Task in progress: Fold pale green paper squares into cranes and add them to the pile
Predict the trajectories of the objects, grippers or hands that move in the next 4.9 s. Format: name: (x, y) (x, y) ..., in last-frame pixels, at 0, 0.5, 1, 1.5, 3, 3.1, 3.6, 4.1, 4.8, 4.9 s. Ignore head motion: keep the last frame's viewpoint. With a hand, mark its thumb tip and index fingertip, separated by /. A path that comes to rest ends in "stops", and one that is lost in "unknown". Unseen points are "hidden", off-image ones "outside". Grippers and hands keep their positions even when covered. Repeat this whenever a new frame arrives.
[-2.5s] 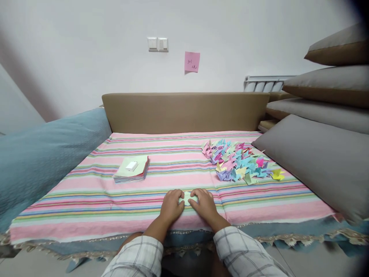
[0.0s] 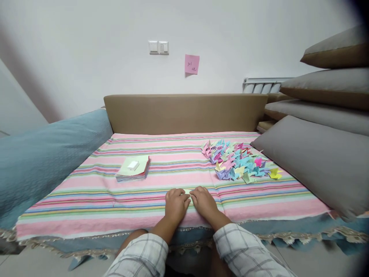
left hand: (188, 200)/(190, 198) (188, 199)/(188, 198) (187, 198)/(188, 198) (189, 197)/(192, 193) (188, 198)/(188, 201) (187, 198)/(188, 201) (185, 208)/(192, 201) (185, 209)/(193, 201) (179, 202)/(186, 193) (183, 209)/(192, 199)
right hand: (192, 195)/(190, 194) (192, 193)/(192, 195) (193, 195)/(190, 192) (193, 196)/(191, 195) (202, 204)/(200, 205) (203, 204)/(200, 204) (207, 203)/(204, 202) (198, 207)/(192, 199) (196, 209)/(190, 200) (196, 209)/(191, 200)

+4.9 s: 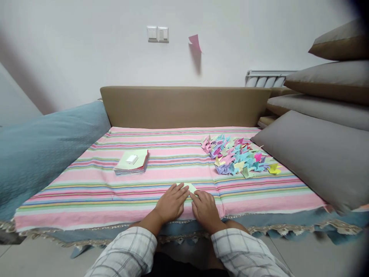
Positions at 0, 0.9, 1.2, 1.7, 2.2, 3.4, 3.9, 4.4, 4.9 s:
left hand: (182, 202)/(191, 193) (183, 194)/(182, 189) (178, 191)/(178, 191) (192, 184)/(188, 181) (193, 187)/(190, 187) (183, 198)/(191, 191) (184, 199)/(192, 192) (181, 188)/(182, 192) (184, 197)/(192, 193)
right hand: (194, 202)/(189, 194) (189, 194)/(191, 195) (193, 191)/(191, 191) (194, 184)/(191, 185) (192, 187)/(191, 188) (190, 186)/(187, 185) (193, 194)/(189, 187) (193, 199)/(188, 189) (199, 198)/(194, 187)

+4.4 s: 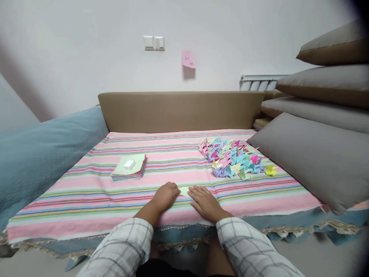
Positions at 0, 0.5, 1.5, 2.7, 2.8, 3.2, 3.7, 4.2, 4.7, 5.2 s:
left hand: (179, 193)/(180, 197) (182, 202)/(190, 197) (183, 194)/(185, 194) (184, 196)/(185, 199) (184, 196)/(184, 197) (184, 196)/(185, 192) (184, 196)/(187, 195) (184, 196)/(184, 200) (186, 188)/(180, 178) (187, 192)/(185, 192)
right hand: (191, 203)/(186, 193) (197, 202)/(192, 191) (193, 193)/(190, 193) (192, 194)/(191, 197) (192, 194)/(192, 196) (192, 193)/(190, 189) (193, 194)/(188, 195) (192, 200)/(189, 197) (190, 186)/(190, 190) (190, 191)/(192, 187)

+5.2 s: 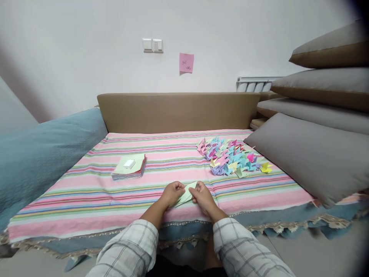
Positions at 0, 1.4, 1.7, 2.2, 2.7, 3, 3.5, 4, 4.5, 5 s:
left hand: (186, 189)/(184, 189) (185, 203)/(188, 203) (188, 205)/(189, 204) (187, 204)/(191, 203) (186, 199)/(187, 201) (185, 200)/(188, 202) (189, 201)/(188, 201) (185, 199)/(184, 202) (185, 197)/(187, 197) (185, 198)/(188, 197)
right hand: (189, 188)/(191, 184) (194, 198)/(189, 199) (195, 201)/(189, 200) (191, 196)/(188, 196) (192, 197)/(188, 197) (193, 198)/(189, 199) (191, 200)/(190, 200) (191, 195)/(191, 199) (191, 195)/(190, 195) (191, 196)/(188, 198)

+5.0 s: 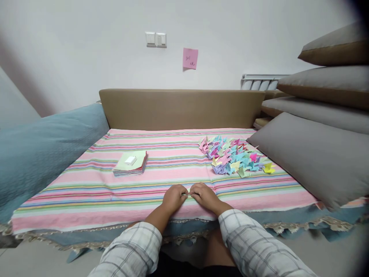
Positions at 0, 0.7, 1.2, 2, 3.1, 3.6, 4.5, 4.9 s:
left hand: (185, 195)/(188, 195) (183, 201)/(190, 198) (181, 204)/(190, 198) (172, 198)/(176, 195) (174, 197)/(177, 198) (173, 200)/(173, 203) (181, 205)/(189, 194) (187, 208)/(189, 196)
right hand: (192, 194)/(189, 195) (196, 200)/(188, 197) (197, 202)/(189, 193) (191, 210)/(186, 194) (188, 198)/(188, 198) (189, 199)/(187, 198) (193, 196)/(187, 194) (193, 200)/(189, 196)

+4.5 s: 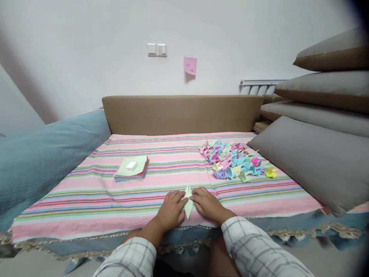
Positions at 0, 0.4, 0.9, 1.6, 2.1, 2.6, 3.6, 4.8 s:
left hand: (183, 211)/(191, 199) (189, 214)/(191, 201) (187, 204)/(190, 201) (186, 195)/(185, 199) (186, 197)/(185, 200) (186, 196)/(184, 200) (186, 198)/(185, 200) (186, 199)/(186, 193)

